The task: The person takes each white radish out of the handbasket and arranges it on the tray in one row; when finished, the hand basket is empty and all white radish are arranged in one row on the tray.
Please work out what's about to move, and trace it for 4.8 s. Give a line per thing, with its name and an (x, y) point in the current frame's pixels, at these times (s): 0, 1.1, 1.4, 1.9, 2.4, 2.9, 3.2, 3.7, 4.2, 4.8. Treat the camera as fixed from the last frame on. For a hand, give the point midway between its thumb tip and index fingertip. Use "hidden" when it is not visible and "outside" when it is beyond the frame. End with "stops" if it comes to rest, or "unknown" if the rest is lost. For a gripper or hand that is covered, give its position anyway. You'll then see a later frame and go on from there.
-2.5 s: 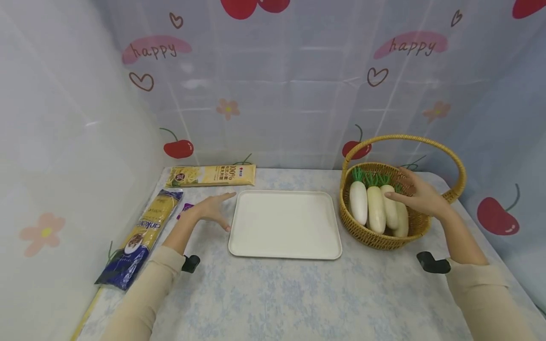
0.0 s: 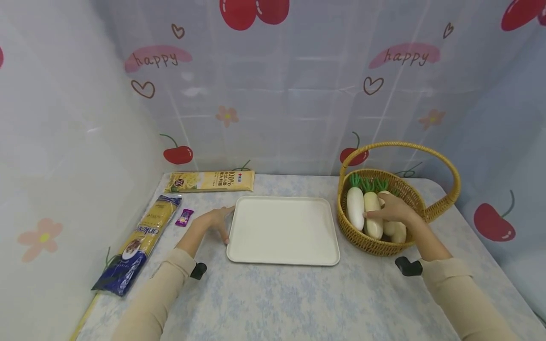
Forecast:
cream-white radish with green leaves: (373, 214) (375, 210) (378, 209) (376, 212) (370, 217) (362, 219) (356, 220) (341, 219) (329, 215) (313, 213)
right hand: (373, 204) (383, 199) (386, 198) (384, 202) (378, 205) (370, 208) (364, 208) (349, 208) (336, 205) (318, 202)

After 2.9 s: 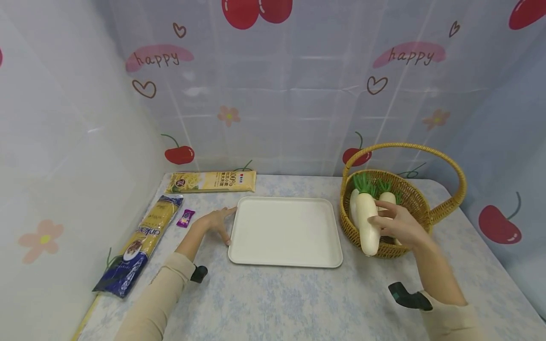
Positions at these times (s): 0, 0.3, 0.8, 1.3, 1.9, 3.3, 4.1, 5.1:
cream-white radish with green leaves: (368, 223) (361, 223) (346, 222) (333, 220) (317, 217) (282, 219) (270, 224) (259, 228)
right hand: (374, 210) (367, 209) (352, 209) (339, 207) (321, 204) (286, 209) (275, 214) (264, 217)

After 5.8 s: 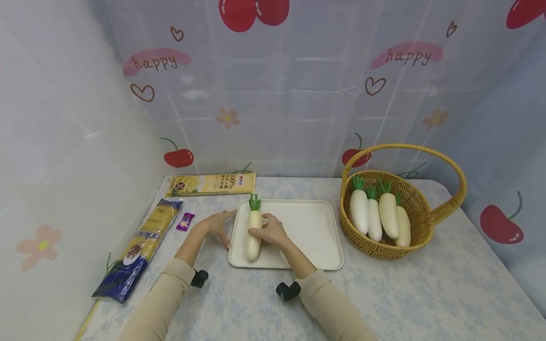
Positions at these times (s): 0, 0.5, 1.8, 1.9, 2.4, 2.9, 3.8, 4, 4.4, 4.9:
right hand: (259, 223) (258, 223) (261, 224) (260, 224) (261, 222) (278, 218) (350, 198) (361, 196) (369, 197) (367, 201)

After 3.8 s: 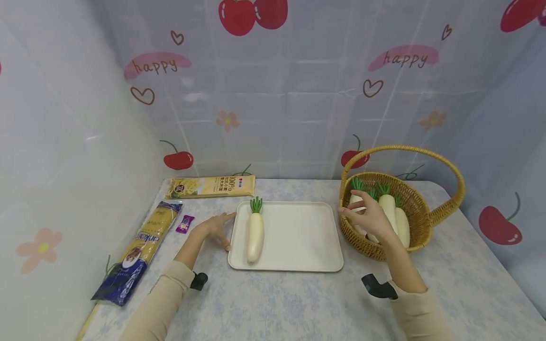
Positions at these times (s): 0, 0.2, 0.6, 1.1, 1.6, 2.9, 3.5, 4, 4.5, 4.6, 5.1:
bright white radish with green leaves: (357, 207) (357, 207) (357, 207) (357, 207) (358, 213) (360, 212) (365, 209) (368, 206) (367, 212) (367, 214) (363, 221)
right hand: (349, 199) (360, 197) (368, 198) (366, 202) (361, 203) (364, 200) (371, 196) (374, 192) (372, 198) (372, 199) (368, 206)

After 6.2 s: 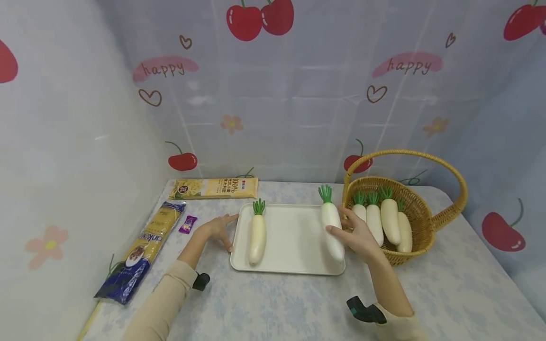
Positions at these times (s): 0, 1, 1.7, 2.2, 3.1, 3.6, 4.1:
bright white radish with green leaves: (333, 230) (294, 227) (282, 230) (279, 232) (276, 233) stops
right hand: (335, 216) (296, 214) (286, 218) (282, 220) (280, 221) stops

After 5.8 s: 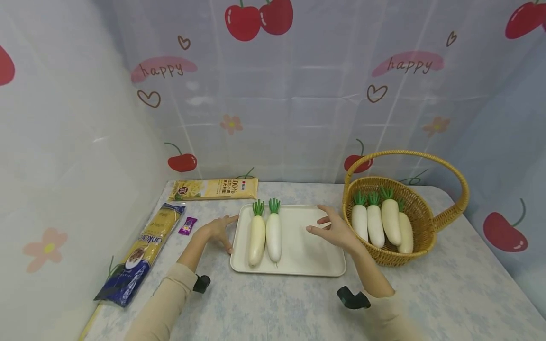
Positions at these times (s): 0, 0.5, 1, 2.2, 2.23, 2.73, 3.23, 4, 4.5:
right hand: (315, 216) (353, 205) (382, 200) (396, 209) (396, 209) (398, 215) stops

